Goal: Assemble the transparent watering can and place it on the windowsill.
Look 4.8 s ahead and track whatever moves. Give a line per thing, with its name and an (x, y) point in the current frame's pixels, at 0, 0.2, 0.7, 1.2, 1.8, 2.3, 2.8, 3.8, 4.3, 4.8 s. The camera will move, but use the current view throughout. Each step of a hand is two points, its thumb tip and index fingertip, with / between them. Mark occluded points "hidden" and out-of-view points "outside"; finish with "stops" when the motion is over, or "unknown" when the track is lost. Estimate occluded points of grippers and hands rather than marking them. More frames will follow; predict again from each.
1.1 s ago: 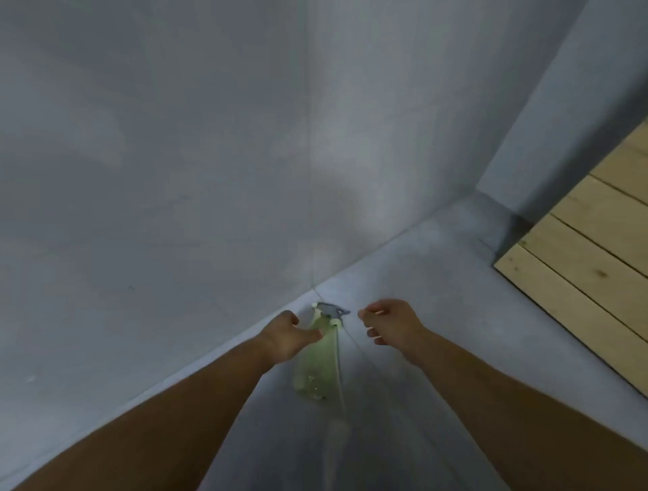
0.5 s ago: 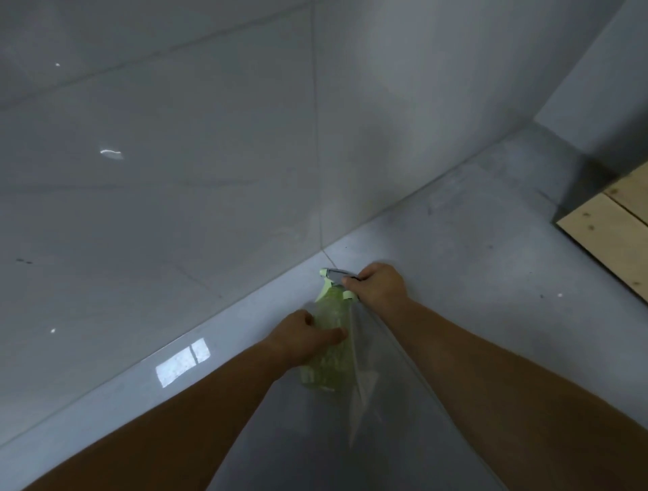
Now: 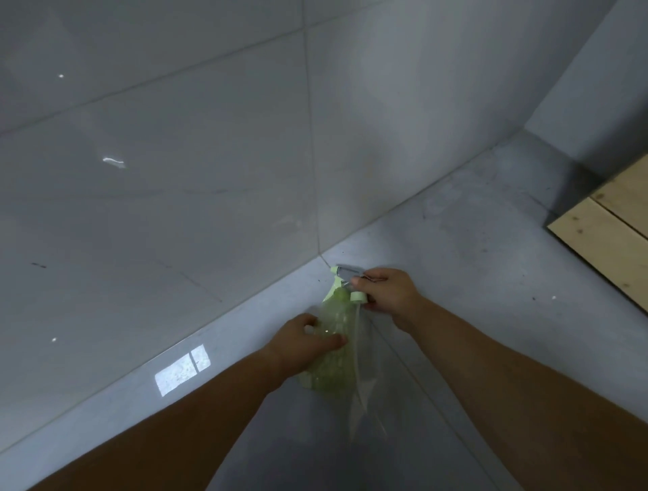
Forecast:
transparent yellow-green spray bottle body: (330, 349) (344, 339) (413, 392) hidden hidden hidden hidden hidden hidden hidden
gray and pale green spray head with tube: (350, 276) (394, 248) hidden hidden hidden hidden hidden hidden hidden hidden
left hand: (349, 336)/(321, 324) (359, 337)/(340, 312) (434, 397)/(414, 290) unknown
right hand: (352, 282)/(357, 284) (395, 253)/(395, 264) outside unknown

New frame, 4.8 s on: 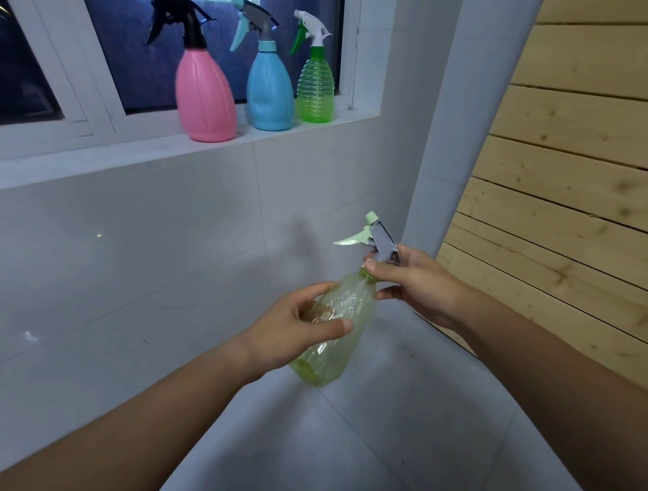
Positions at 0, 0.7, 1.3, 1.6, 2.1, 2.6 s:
transparent yellow-green spray bottle body: (334, 329) (328, 322) (324, 330) (313, 305) (267, 195) (121, 72)
gray and pale green spray head with tube: (380, 238) (371, 233) (361, 231) (343, 208) (249, 83) outside
left hand: (350, 326)/(350, 291) (345, 315)/(344, 284) (345, 298)/(335, 305) (327, 278)/(322, 280) (261, 198)/(256, 182) (119, 66)/(108, 53)
right hand: (362, 264)/(363, 260) (362, 261)/(354, 253) (356, 263)/(347, 253) (351, 253)/(344, 239) (283, 208)/(276, 172) (136, 75)/(136, 50)

